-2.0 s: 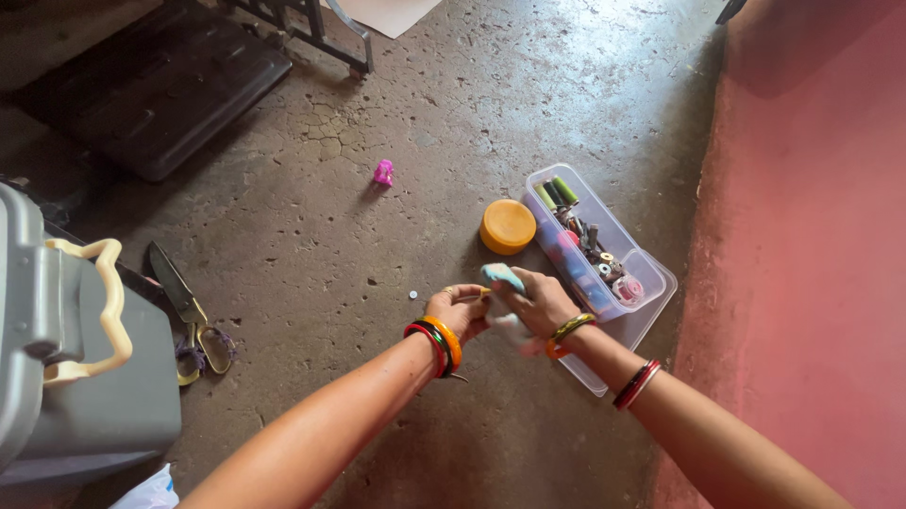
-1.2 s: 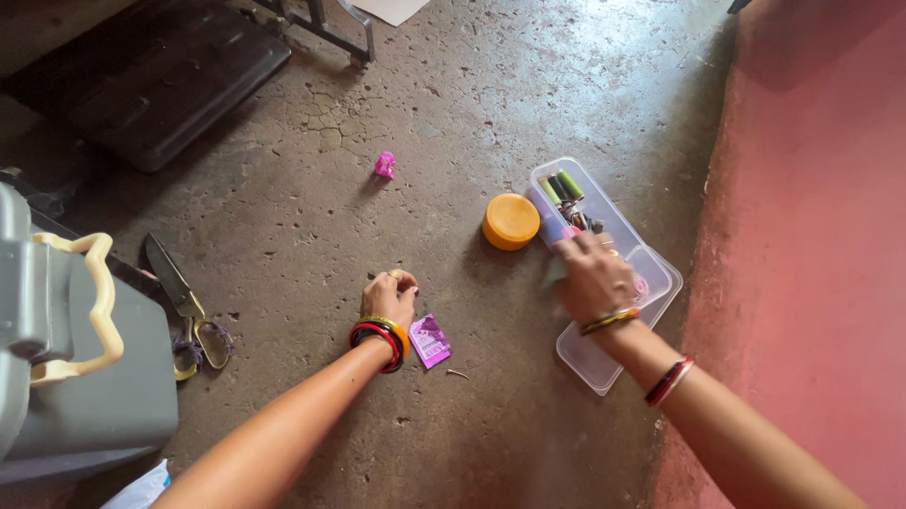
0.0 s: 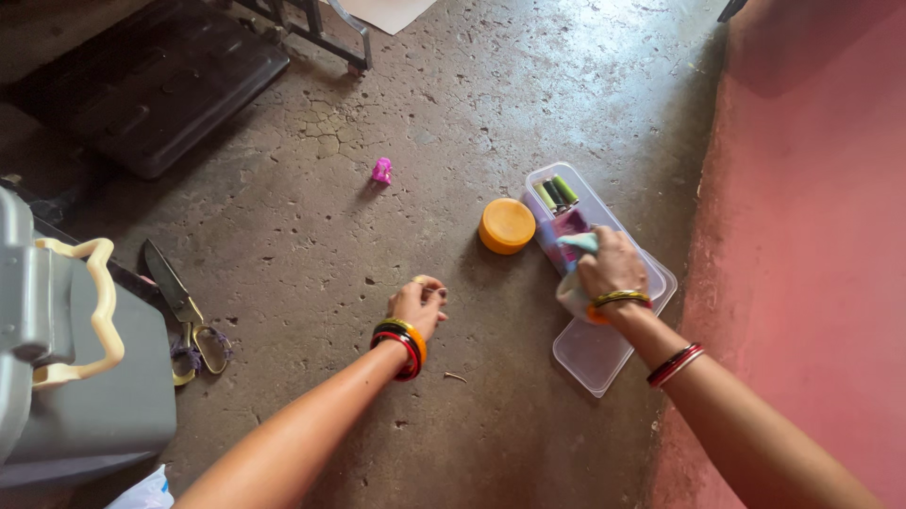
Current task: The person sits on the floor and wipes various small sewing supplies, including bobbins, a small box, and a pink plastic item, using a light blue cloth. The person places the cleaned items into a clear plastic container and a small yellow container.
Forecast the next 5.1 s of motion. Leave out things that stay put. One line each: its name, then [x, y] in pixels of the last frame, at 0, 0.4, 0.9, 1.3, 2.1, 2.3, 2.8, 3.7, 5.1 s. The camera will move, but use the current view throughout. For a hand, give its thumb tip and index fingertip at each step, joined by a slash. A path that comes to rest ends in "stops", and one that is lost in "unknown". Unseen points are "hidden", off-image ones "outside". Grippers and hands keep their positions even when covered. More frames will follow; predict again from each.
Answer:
light blue cloth: [573, 271] [590, 277] [518, 287] [488, 313] [429, 229] [384, 219] [401, 236] [493, 307] [493, 252]
small flat pink packet: [569, 226] [594, 234] [586, 248] stops
small pink plastic item: [381, 171] [381, 171] [381, 171] [381, 171] [381, 171] [381, 171] [397, 191] [472, 256] [599, 246]
small white button: [410, 293] [410, 293] [440, 292] [465, 292] hidden hidden hidden hidden hidden
left hand: [439, 292]/[439, 290] [398, 298]/[391, 284] [413, 297]/[407, 293] [465, 289]/[465, 288] [363, 224]/[368, 231] [351, 217]/[361, 218] [369, 234]/[380, 230] [472, 250]/[469, 273] [446, 301]/[454, 295]
right hand: [594, 257]/[594, 243] [610, 260]/[617, 251] [526, 287]/[522, 260] [491, 311]/[472, 287] [436, 218]/[432, 181] [392, 207]/[387, 152] [402, 215]/[399, 195] [487, 278]/[481, 253] [498, 260]/[485, 201]

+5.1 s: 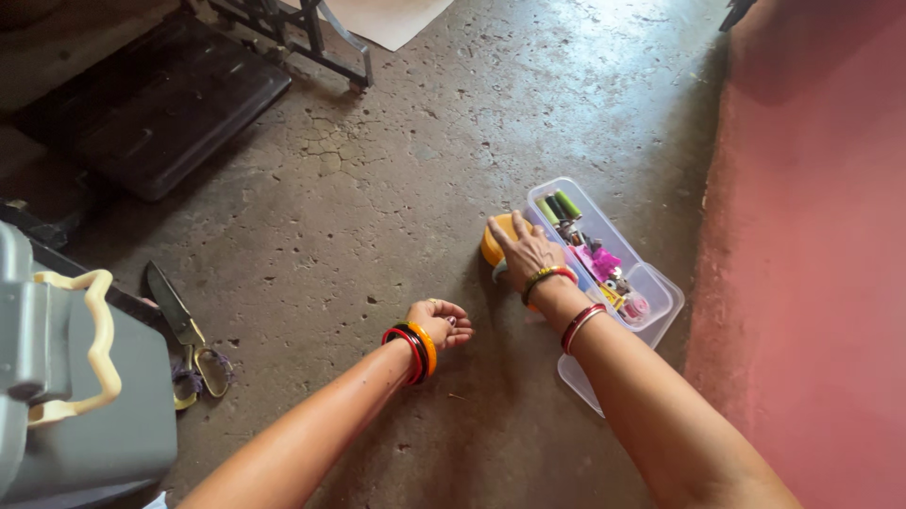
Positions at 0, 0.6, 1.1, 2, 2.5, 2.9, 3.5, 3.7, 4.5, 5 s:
light blue cloth: [500, 271] [485, 314] [450, 336] [496, 339] [473, 366] [473, 370] [480, 361] [479, 363] [483, 353] [487, 346]
small white button: hidden [442, 309] hidden hidden [403, 306] hidden hidden hidden hidden hidden
round yellow container: [498, 243] [481, 289] [438, 305] [430, 322] [438, 313] [441, 326] stops
round yellow lid: [503, 235] [482, 283] [438, 303] [483, 309] [492, 315] stops
purple thread spool: hidden hidden hidden [435, 326] [435, 326] [435, 326] [435, 326] [435, 330] [434, 302] [424, 285]
left hand: [454, 320]/[462, 314] [440, 307]/[447, 321] [414, 274]/[459, 281] [402, 293]/[444, 301] [406, 286]/[413, 280] [405, 297]/[419, 284] [425, 323]/[434, 316] [432, 334]/[433, 319] [428, 292]/[437, 303] [419, 276]/[433, 290]
right hand: [505, 280]/[491, 221] [468, 321]/[499, 258] [428, 335]/[464, 273] [477, 335]/[492, 274] [464, 314]/[461, 298] [465, 324]/[472, 311] [460, 339]/[453, 310] [451, 337]/[444, 307] [463, 314]/[459, 294] [479, 301]/[476, 306]

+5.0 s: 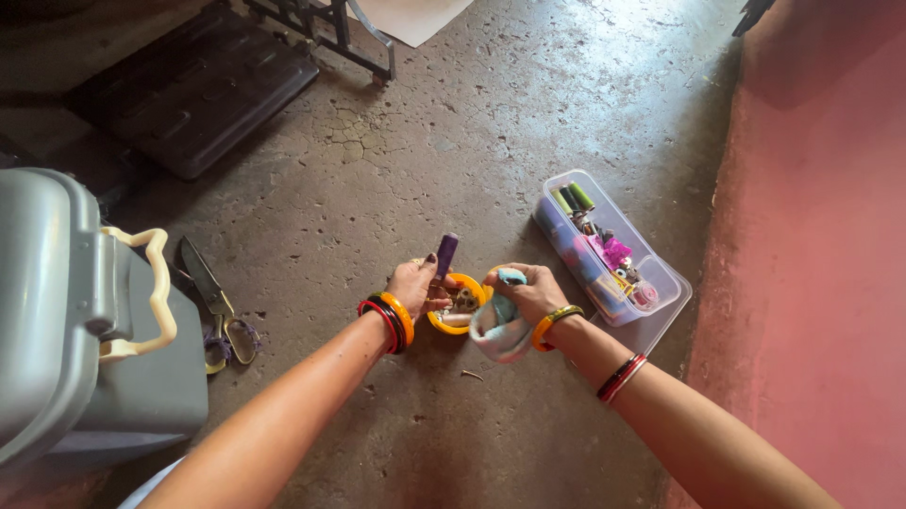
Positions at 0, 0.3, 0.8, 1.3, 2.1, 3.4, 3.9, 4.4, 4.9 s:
light blue cloth: [500, 321] [518, 314] [543, 319] [499, 298] [503, 332] [537, 321] [548, 280] [575, 261] [563, 257]
purple thread spool: [444, 257] [442, 257] [459, 266] [472, 273] [475, 284] [477, 271] [540, 224] [567, 202] [557, 198]
left hand: [434, 256]/[448, 270] [433, 260]/[436, 267] [451, 268]/[446, 268] [466, 274]/[461, 280] [472, 292]/[477, 275] [458, 280]/[470, 264] [477, 279]/[477, 255] [473, 276]/[475, 264] [456, 279]/[462, 268]
right hand: [493, 279]/[490, 284] [512, 276]/[518, 269] [535, 265]/[539, 281] [494, 286]/[481, 275] [491, 284]/[495, 274] [527, 284]/[520, 262] [547, 242]/[553, 236] [572, 224]/[590, 216] [574, 215]/[568, 201]

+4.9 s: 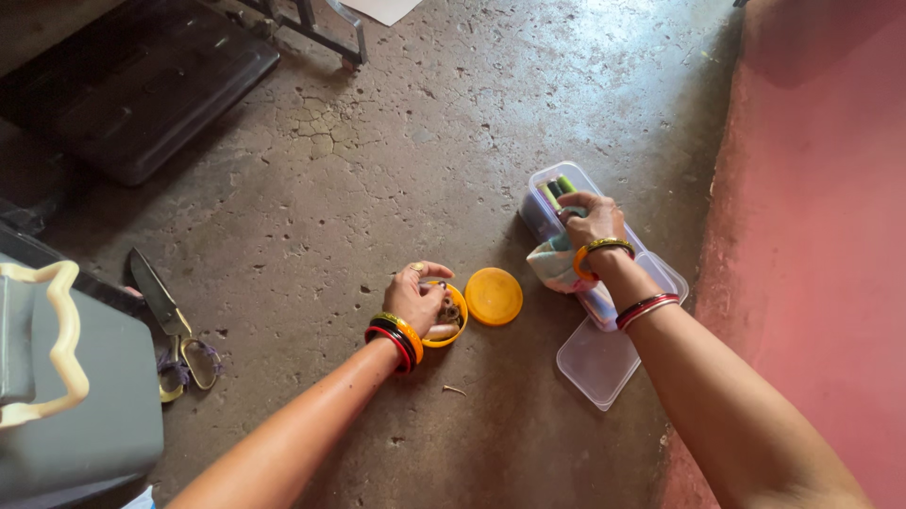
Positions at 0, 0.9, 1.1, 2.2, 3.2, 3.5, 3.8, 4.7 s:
light blue cloth: [558, 260] [495, 364] [495, 368] [490, 332] [489, 337] [488, 350] [488, 343] [492, 352]
beige thread spool: [442, 329] [445, 336] [443, 337] [471, 267] [456, 283] stops
left hand: [442, 288]/[448, 276] [458, 338]/[426, 327] [453, 341]/[421, 330] [452, 307]/[454, 300] [462, 290]/[464, 271] stops
right hand: [570, 215]/[563, 200] [466, 332]/[453, 318] [462, 333]/[454, 315] [479, 274]/[481, 271] [474, 289]/[474, 282] [480, 267]/[459, 286] [473, 279]/[471, 281] [476, 278]/[467, 284]

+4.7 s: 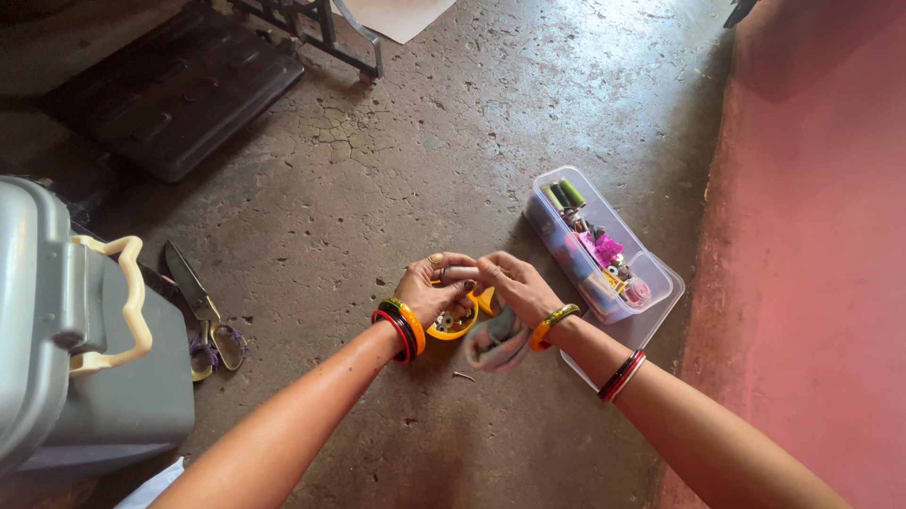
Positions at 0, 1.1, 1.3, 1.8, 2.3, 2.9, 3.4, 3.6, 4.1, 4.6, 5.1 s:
light blue cloth: [497, 335] [497, 337] [515, 312] [570, 262] [552, 262] [532, 329] [487, 350] [480, 352] [479, 353] [472, 342] [487, 358]
round yellow container: [450, 311] [450, 311] [450, 311] [450, 311] [450, 311] [450, 311] [450, 311] [450, 311] [447, 311] [442, 299] [455, 292]
round yellow lid: [490, 298] [490, 298] [490, 298] [490, 298] [490, 298] [495, 285] [450, 303] [446, 303] [448, 300] [443, 289] [459, 284]
beige thread spool: [462, 273] [463, 278] [492, 252] [569, 193] [550, 183] [562, 190] stops
left hand: [470, 280]/[475, 264] [469, 285]/[472, 272] [468, 284]/[462, 260] [460, 277]/[456, 264] [433, 275]/[434, 270] [419, 296]/[421, 288] [411, 293]/[417, 293] [422, 298]/[419, 294] [428, 307]/[421, 295] [413, 274]/[426, 287] [439, 266]/[472, 268]
right hand: [482, 266]/[473, 274] [479, 278]/[478, 278] [507, 260]/[508, 258] [574, 213]/[588, 212] [547, 201]/[549, 196] [492, 320]/[486, 261] [451, 338]/[444, 273] [441, 344]/[434, 281] [447, 344]/[431, 281] [439, 335]/[434, 259] [438, 300]/[472, 258]

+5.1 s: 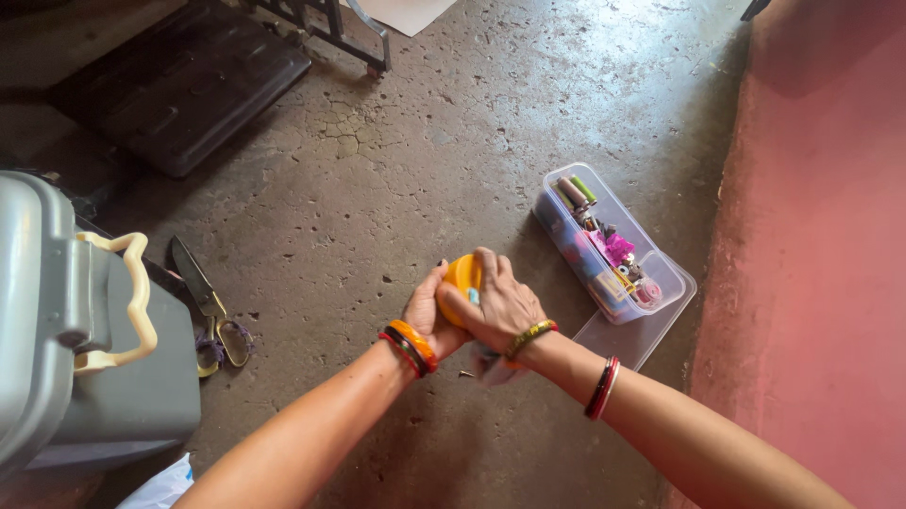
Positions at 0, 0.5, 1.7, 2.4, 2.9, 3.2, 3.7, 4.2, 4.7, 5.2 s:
light blue cloth: [491, 356] [469, 323] [435, 301] [630, 240] [622, 288] [650, 315] [652, 345] [639, 273] [573, 250] [577, 274]
small flat pink packet: [602, 249] [602, 249] [602, 249] [602, 249] [570, 236] [570, 234] [570, 234] [570, 234] hidden hidden
small pink plastic item: [617, 247] [617, 247] [617, 247] [617, 247] [586, 237] [584, 239] [584, 239] [584, 239] hidden hidden
round yellow container: [460, 290] [453, 298] [461, 289] [525, 300] [554, 296] [532, 294] [539, 303] [537, 302] [518, 309] [520, 311]
round yellow lid: [466, 283] [458, 293] [468, 278] [536, 294] [565, 287] [545, 288] [551, 298] [550, 298] [529, 306] [531, 308]
clear rectangular plastic container: [609, 245] [609, 245] [609, 245] [605, 238] [571, 230] stops
clear rectangular plastic lid: [631, 328] [631, 328] [631, 328] [631, 328] [631, 328] [631, 328] [628, 316] [653, 261] [593, 240] [592, 241]
left hand: [444, 263]/[478, 265] [439, 259]/[472, 270] [439, 265]/[471, 273] [511, 254]/[534, 273] [542, 251]/[566, 267] [521, 246]/[548, 270] [533, 256]/[553, 277] [530, 257]/[550, 275] [510, 263]/[532, 284] [512, 264]/[533, 285]
right hand: [444, 298]/[478, 256] [430, 339]/[446, 253] [430, 312]/[424, 274] [627, 237]/[643, 221] [624, 269]/[623, 281] [661, 294]/[670, 307] [653, 318]/[665, 333] [634, 246]/[635, 257] [562, 228]/[586, 213] [557, 269]/[612, 226]

